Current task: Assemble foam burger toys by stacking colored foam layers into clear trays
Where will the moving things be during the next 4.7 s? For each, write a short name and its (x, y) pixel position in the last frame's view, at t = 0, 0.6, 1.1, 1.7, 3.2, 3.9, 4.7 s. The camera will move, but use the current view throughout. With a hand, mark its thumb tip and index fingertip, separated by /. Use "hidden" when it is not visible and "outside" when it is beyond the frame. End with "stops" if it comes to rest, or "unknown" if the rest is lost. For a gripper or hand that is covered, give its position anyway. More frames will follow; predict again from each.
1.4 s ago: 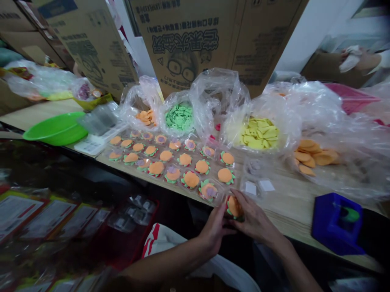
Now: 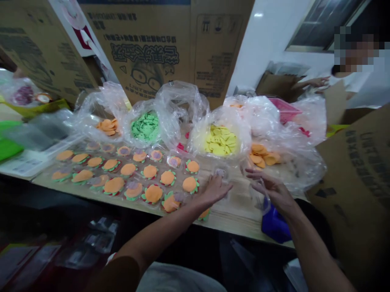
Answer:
clear plastic tray: (222, 185) (238, 201) (227, 191) (216, 191) (210, 183) (151, 173) (154, 167)
clear plastic tray: (259, 195) (251, 212) (251, 212) (251, 212) (251, 212) hidden hidden
orange foam bottom bun: hidden hidden (265, 161) (213, 186) hidden hidden hidden
yellow foam slice: hidden hidden hidden hidden (206, 178) (142, 167) (143, 163)
red foam slice: hidden hidden hidden hidden hidden (184, 148) (140, 149)
left hand: (235, 184)/(229, 178) (243, 180)/(244, 181) (222, 171)/(229, 175) (206, 168)/(216, 173) (198, 162)/(210, 166) (132, 153)/(143, 154) (133, 153)/(141, 151)
right hand: (251, 183)/(247, 177) (250, 182)/(244, 174) (259, 164)/(260, 166) (214, 180)/(212, 181) (208, 172)/(207, 175) (177, 141)/(180, 143) (136, 140)/(139, 141)

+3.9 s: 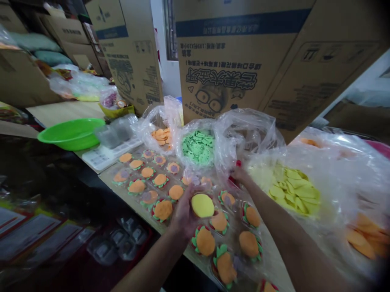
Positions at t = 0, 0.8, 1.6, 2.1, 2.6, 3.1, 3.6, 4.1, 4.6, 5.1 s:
clear plastic tray: (203, 208) (199, 199) (177, 192) (167, 191) (162, 188) (165, 186) (170, 186) (171, 184) (156, 184) (143, 182)
yellow foam slice: (202, 205) (199, 196) (178, 198) hidden hidden hidden hidden hidden hidden hidden
red foam slice: (232, 179) (205, 184) (176, 187) (165, 187) (163, 185) (165, 183) (170, 183) (171, 180) (149, 179) hidden
green foam lettuce: hidden hidden hidden hidden hidden hidden (197, 154) (190, 149) (154, 182) (141, 180)
left hand: (193, 184)/(204, 189) (188, 179)/(199, 181) (164, 175)/(175, 178) (160, 176)/(168, 178) (154, 174)/(160, 175) (156, 174)/(160, 173) (162, 172)/(167, 174) (161, 170)/(168, 172) (139, 173)/(151, 172) (133, 171)/(142, 171)
right hand: (226, 168)/(229, 172) (204, 173)/(204, 173) (182, 188)/(178, 187) (167, 191)/(167, 189) (211, 160)/(207, 159) (201, 144)/(204, 143) (194, 157)/(197, 154) (189, 147)/(194, 148) (153, 174)/(155, 176) (143, 180)/(140, 174)

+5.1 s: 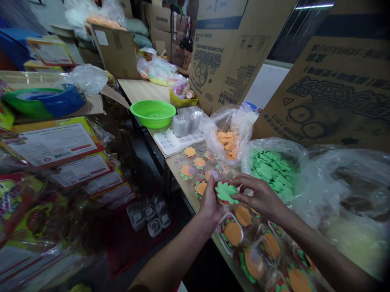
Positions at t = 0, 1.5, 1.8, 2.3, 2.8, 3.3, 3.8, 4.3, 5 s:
clear plastic tray: (226, 195) (212, 178) (222, 184) (290, 255) outside hidden outside outside outside
green foam lettuce: (226, 192) (211, 180) (222, 185) (268, 245) outside hidden hidden hidden hidden
orange foam top bun: hidden (227, 148) (235, 146) (297, 251) outside hidden outside outside outside
left hand: (214, 176)/(227, 182) (203, 166)/(211, 169) (211, 169)/(218, 174) (263, 213)/(280, 227) outside outside outside unknown
right hand: (232, 196)/(228, 187) (227, 147)/(228, 146) (236, 147)/(236, 146) (312, 271)/(301, 261) outside outside outside outside outside

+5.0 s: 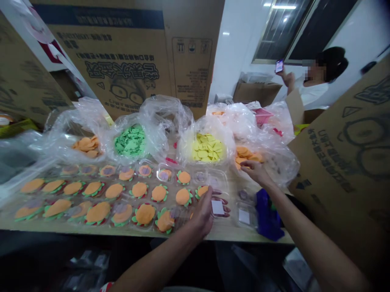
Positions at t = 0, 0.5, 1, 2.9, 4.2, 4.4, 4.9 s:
clear plastic tray: (218, 207) (208, 186) (199, 188) (83, 182) outside outside outside
orange foam bottom bun: hidden (243, 158) (207, 194) hidden hidden hidden hidden
red foam slice: hidden hidden hidden hidden (91, 197) (92, 193) (82, 189)
left hand: (211, 187)/(220, 193) (203, 178)/(213, 183) (195, 180)/(207, 184) (127, 180)/(138, 182) (83, 190)/(92, 184) (77, 188)/(88, 183) (66, 185)/(78, 182)
right hand: (241, 168)/(239, 165) (247, 156)/(247, 161) (209, 179)/(209, 182) (164, 157)/(169, 158) (87, 199)/(76, 199) (102, 169)/(102, 168) (128, 144)/(131, 144)

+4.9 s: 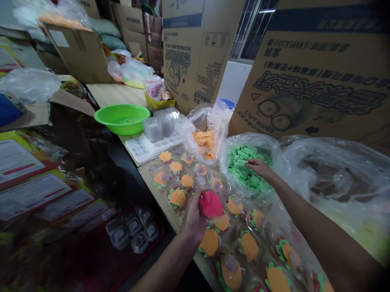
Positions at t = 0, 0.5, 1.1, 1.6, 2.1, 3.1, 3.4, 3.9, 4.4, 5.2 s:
clear plastic tray: (211, 208) (204, 207) (187, 201) (184, 195) (188, 199) (183, 198) (179, 194) (179, 194) (173, 191) outside
green foam lettuce: (245, 165) (217, 188) (189, 197) (185, 194) (189, 197) (184, 196) (180, 192) (180, 192) (174, 190) outside
left hand: (201, 188)/(207, 191) (195, 185)/(205, 187) (179, 185)/(187, 185) (175, 182)/(182, 182) (178, 185)/(186, 185) (174, 183)/(182, 183) (170, 180)/(178, 179) (170, 180)/(177, 179) (165, 179)/(173, 179) (257, 244)/(281, 262)
right hand: (245, 166)/(248, 168) (222, 183)/(219, 184) (193, 189)/(191, 187) (204, 151)/(207, 151) (208, 145)/(208, 147) (201, 158)/(204, 158) (204, 154)/(205, 154) (202, 154)/(203, 155) unknown

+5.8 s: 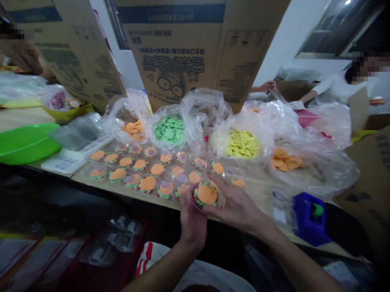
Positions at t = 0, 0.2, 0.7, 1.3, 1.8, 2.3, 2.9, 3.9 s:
clear plastic tray: (207, 195) (209, 209) (235, 166) (236, 170) stops
clear plastic tray: (280, 214) (280, 214) (280, 214) (284, 211) (284, 206) (267, 189) (270, 184) (235, 168)
green foam lettuce: (199, 200) (203, 212) hidden hidden hidden hidden hidden hidden
orange foam top bun: (207, 193) (211, 207) (236, 164) (237, 169) stops
orange foam bottom bun: hidden hidden hidden hidden hidden hidden (263, 188) (234, 177)
left hand: (185, 190)/(199, 183) (191, 210)/(202, 196) (215, 201)/(218, 193) (258, 200)/(261, 203) (278, 190)/(277, 193) (256, 178)/(261, 185) (249, 171)/(261, 178) (231, 165)/(238, 169)
right hand: (206, 207)/(206, 177) (206, 232)/(204, 189) (236, 178)/(230, 156) (282, 204)/(282, 202) (275, 197)/(272, 194) unknown

